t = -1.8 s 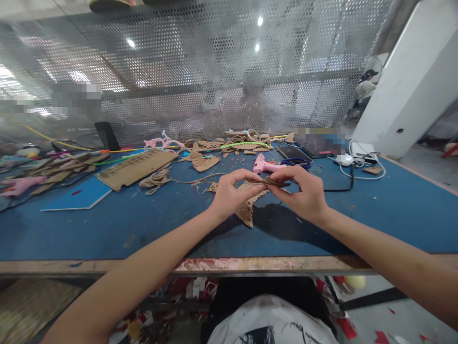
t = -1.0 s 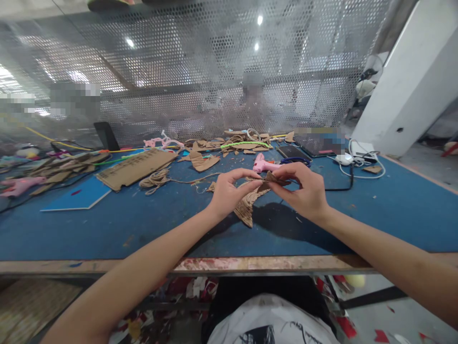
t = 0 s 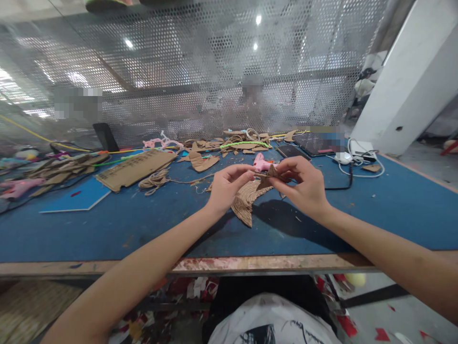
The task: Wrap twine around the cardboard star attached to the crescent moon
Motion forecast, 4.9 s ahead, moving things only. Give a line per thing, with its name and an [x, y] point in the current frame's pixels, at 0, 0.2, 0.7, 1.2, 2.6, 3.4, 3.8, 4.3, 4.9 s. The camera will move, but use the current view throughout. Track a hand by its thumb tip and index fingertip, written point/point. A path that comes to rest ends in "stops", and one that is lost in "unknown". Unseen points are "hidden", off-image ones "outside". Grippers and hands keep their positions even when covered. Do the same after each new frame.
cardboard star: [273, 172] [273, 171] [273, 172] [273, 172] [269, 190] [268, 190] [268, 190] [262, 174] [218, 158]
jute twine strand: [203, 179] [203, 179] [203, 179] [203, 179] [202, 178] [202, 179] [203, 179] [204, 177] [237, 170]
left hand: [256, 173]/[256, 171] [254, 171]/[255, 171] [254, 172]/[253, 172] [256, 173]/[253, 170] [253, 171]/[252, 169] [250, 168]/[253, 166] [251, 169]/[252, 172] [260, 179]/[255, 174] [217, 157]/[213, 157]
right hand: [270, 178]/[276, 172] [270, 178]/[276, 171] [270, 178]/[277, 172] [270, 178]/[277, 171] [265, 183]/[268, 171] [265, 182]/[268, 170] [265, 183]/[268, 171] [271, 167]/[278, 163] [289, 166]/[285, 160]

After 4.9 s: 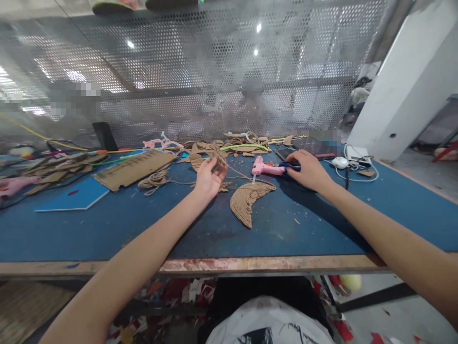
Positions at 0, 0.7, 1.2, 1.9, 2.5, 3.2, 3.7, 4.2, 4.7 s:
cardboard star: [218, 160] [200, 154] [242, 168] [249, 174] [249, 175] [249, 175] [248, 173] [244, 165] [230, 149]
pink hot glue gun: [267, 169] [289, 136] [295, 171] [285, 180] [284, 184] [287, 180] [289, 175] [278, 186] [276, 188]
jute twine strand: [237, 172] [226, 179] [189, 184] [192, 183] [193, 184] [193, 184] [193, 183] [194, 183] [235, 166]
left hand: [218, 159]/[214, 159] [200, 153]/[198, 152] [242, 168]/[238, 165] [248, 172]/[245, 171] [248, 173]/[244, 171] [247, 172]/[243, 170] [245, 171]/[242, 169] [245, 168]/[236, 170] [229, 154]/[221, 154]
right hand: [287, 170]/[284, 164] [283, 141]/[288, 142] [284, 181]/[292, 182] [280, 185]/[287, 186] [283, 185]/[287, 189] [283, 182]/[291, 186] [284, 177]/[292, 181] [282, 195]/[276, 179] [233, 186]/[237, 175]

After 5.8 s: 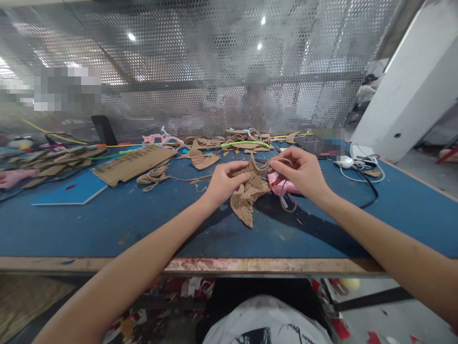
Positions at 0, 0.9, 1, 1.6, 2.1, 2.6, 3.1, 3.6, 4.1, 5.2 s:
cardboard star: [255, 175] [248, 179] [248, 180] [248, 179] [248, 179] [247, 177] [246, 177] [248, 177] [250, 178] [253, 185]
jute twine strand: [267, 168] [264, 174] [263, 174] [263, 175] [263, 174] [263, 174] [261, 173] [262, 175] [262, 176] [260, 179]
left hand: [252, 175]/[252, 167] [257, 180]/[252, 166] [256, 180]/[253, 171] [256, 178]/[249, 177] [256, 178]/[249, 175] [256, 179]/[248, 171] [254, 176]/[245, 170] [254, 179]/[247, 171] [256, 179]/[246, 169] [255, 178]/[249, 173]
right hand: [270, 164]/[278, 165] [267, 171]/[272, 167] [268, 171]/[272, 169] [270, 172]/[272, 172] [273, 179]/[270, 180] [273, 175]/[271, 177] [267, 173]/[270, 173] [267, 173]/[275, 169] [267, 175]/[273, 170] [261, 181]/[268, 172]

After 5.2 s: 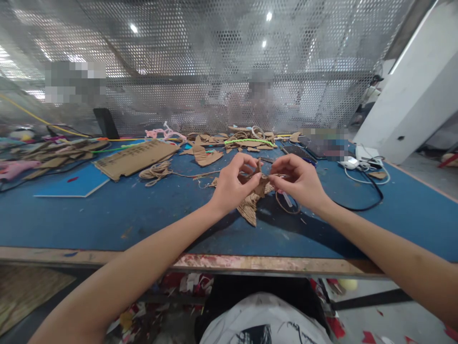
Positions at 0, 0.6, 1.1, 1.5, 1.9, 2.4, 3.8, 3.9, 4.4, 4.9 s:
cardboard star: [258, 183] [259, 183] [258, 184] [260, 186] [258, 186] [259, 186] [240, 169] [241, 169] [226, 165] [174, 148]
pink hot glue gun: [281, 190] [281, 190] [281, 190] [281, 190] [281, 190] [281, 190] [281, 190] [281, 190] [282, 183] [291, 158]
jute twine strand: [266, 177] [265, 177] [266, 177] [266, 177] [266, 178] [266, 178] [259, 175] [259, 174] [243, 167] [230, 166]
left hand: [260, 176]/[254, 170] [261, 177]/[255, 172] [260, 177]/[255, 171] [262, 175]/[253, 168] [264, 180]/[255, 170] [264, 181]/[255, 172] [241, 161]/[232, 152] [243, 164]/[234, 155] [227, 160]/[223, 159] [175, 148]/[169, 148]
right hand: [267, 179]/[274, 170] [267, 181]/[272, 171] [270, 177]/[274, 169] [270, 175]/[275, 168] [269, 176]/[274, 169] [270, 176]/[274, 169] [282, 169]/[281, 165] [282, 169]/[280, 166] [283, 182]/[281, 173] [288, 167]/[295, 166]

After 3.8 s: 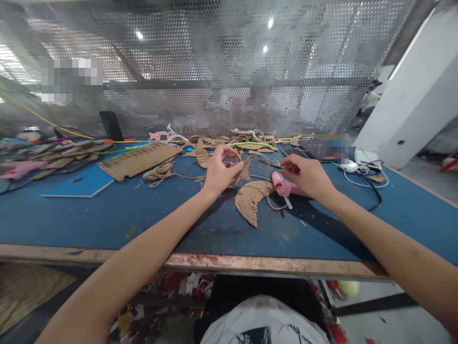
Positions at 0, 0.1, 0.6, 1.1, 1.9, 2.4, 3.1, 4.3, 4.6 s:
cardboard star: [242, 171] [242, 171] [228, 167] [178, 150] [262, 172] [262, 172] [257, 171] [273, 188] [274, 187]
pink hot glue gun: [286, 186] [286, 186] [282, 186] [291, 161] [294, 169] [292, 171] [290, 173] [276, 177] [276, 177]
jute twine strand: [260, 177] [260, 177] [244, 169] [232, 168] [196, 175] [197, 175] [196, 176] [275, 167] [269, 172]
left hand: [242, 164]/[234, 155] [245, 166]/[235, 158] [229, 162]/[225, 161] [178, 150]/[173, 150] [260, 171]/[251, 171] [259, 171]/[251, 170] [255, 168]/[247, 168] [272, 186]/[260, 181] [276, 188]/[259, 184]
right hand: [283, 172]/[281, 168] [283, 171]/[281, 169] [283, 184]/[282, 175] [289, 170]/[296, 169] [286, 176]/[293, 179] [284, 178]/[292, 180] [284, 180]/[293, 183] [284, 169]/[283, 168] [277, 176]/[277, 177]

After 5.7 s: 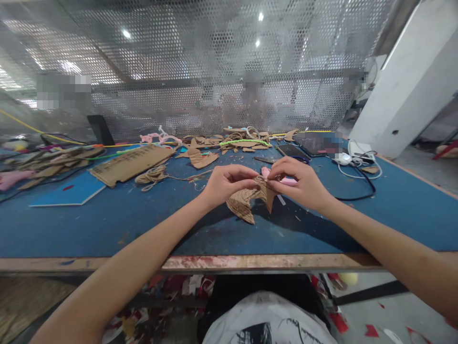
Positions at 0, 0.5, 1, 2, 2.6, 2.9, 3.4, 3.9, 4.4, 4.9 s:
cardboard star: [266, 193] [267, 194] [268, 200] [271, 201] [271, 203] [271, 198] [270, 193] [268, 196] [268, 200] [268, 201]
jute twine strand: [260, 179] [261, 180] [262, 181] [257, 179] [260, 186] [254, 180] [248, 176] [253, 180] [261, 186] [261, 187]
left hand: [258, 184]/[258, 177] [259, 184]/[260, 179] [261, 188]/[264, 180] [261, 195]/[259, 190] [261, 197]/[257, 191] [243, 159]/[247, 154] [236, 162]/[233, 157] [251, 166]/[251, 167] [259, 190]/[259, 184] [260, 190]/[257, 185]
right hand: [271, 182]/[269, 182] [271, 182]/[266, 182] [270, 184]/[263, 185] [268, 187]/[267, 189] [266, 193]/[270, 185] [269, 188]/[274, 181] [267, 183]/[276, 178] [266, 186]/[274, 181] [265, 191]/[271, 184] [264, 192]/[271, 185]

